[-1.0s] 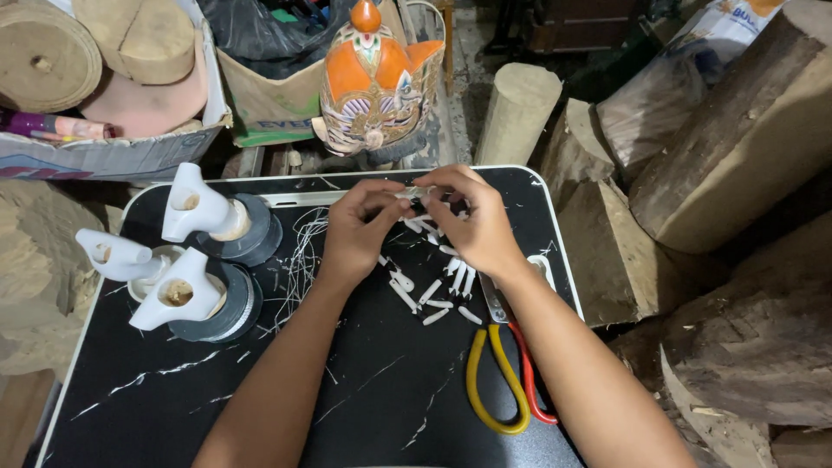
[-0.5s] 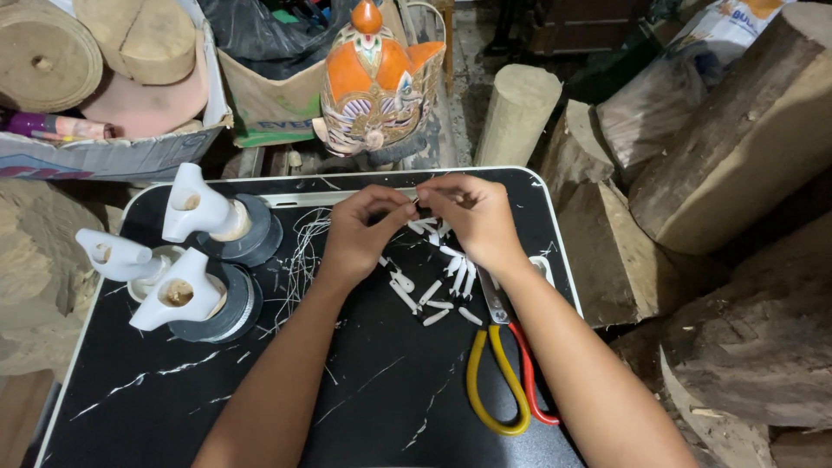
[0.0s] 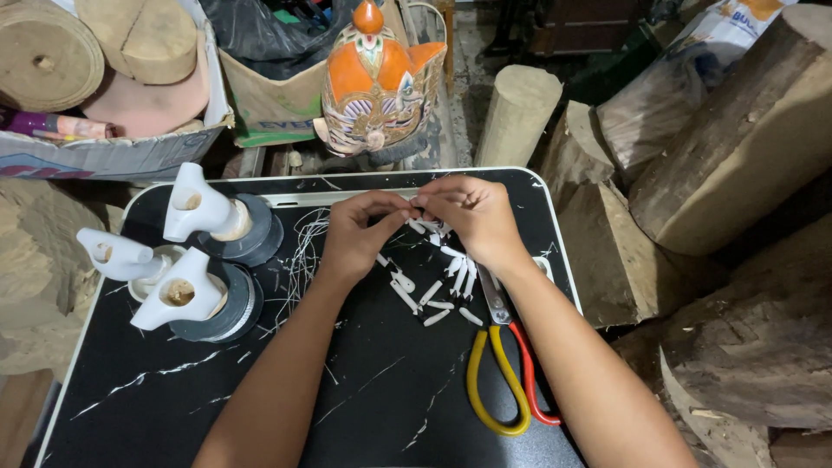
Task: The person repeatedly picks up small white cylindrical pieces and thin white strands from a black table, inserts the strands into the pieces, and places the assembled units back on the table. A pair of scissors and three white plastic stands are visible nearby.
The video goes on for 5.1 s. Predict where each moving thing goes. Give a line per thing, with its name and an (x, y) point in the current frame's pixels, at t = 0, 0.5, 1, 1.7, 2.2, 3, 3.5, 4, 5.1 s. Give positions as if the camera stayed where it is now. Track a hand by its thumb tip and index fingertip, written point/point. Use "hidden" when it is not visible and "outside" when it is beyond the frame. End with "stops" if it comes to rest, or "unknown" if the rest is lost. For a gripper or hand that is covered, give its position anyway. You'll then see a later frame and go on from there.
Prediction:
left hand: (410, 214)/(411, 202) (403, 206)/(410, 203) (405, 204)/(411, 203) (408, 215)/(409, 199) (410, 207)/(408, 196) (408, 201)/(409, 196) (406, 202)/(410, 197) (406, 208)/(407, 199) (407, 207)/(393, 197)
right hand: (415, 200)/(415, 188) (414, 211)/(410, 203) (413, 211)/(414, 200) (420, 198)/(422, 185) (415, 204)/(419, 186) (416, 214)/(417, 194) (415, 215)/(419, 187) (417, 215)/(421, 183) (420, 209)/(416, 207)

